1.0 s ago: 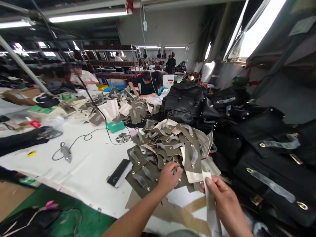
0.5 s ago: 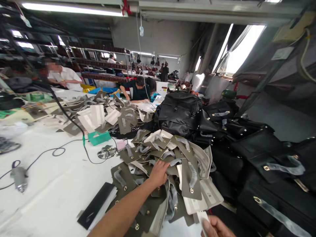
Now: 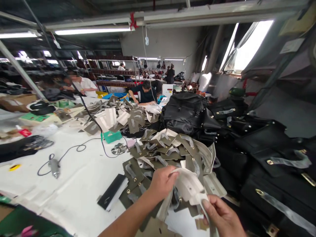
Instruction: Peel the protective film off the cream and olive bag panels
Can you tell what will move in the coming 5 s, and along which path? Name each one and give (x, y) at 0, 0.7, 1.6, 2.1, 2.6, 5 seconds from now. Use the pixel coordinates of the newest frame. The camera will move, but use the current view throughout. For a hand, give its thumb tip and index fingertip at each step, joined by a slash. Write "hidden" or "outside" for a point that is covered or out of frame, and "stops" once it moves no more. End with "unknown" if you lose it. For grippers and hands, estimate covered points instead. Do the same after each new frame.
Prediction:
cream and olive bag panel: (188, 185) (239, 232) outside (207, 206) (188, 179) hidden
long white tape strip: hidden outside (228, 236) (220, 217) (212, 226) hidden
left hand: (176, 172)/(179, 172) (209, 221)/(203, 218) (192, 199)/(187, 198) (197, 215)/(200, 206) (193, 196)/(195, 201) unknown

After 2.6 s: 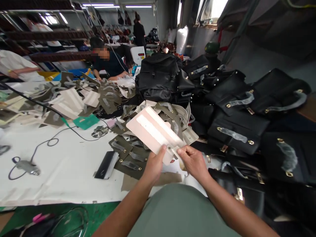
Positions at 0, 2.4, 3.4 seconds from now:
long white tape strip: (181, 160) hidden (205, 183)

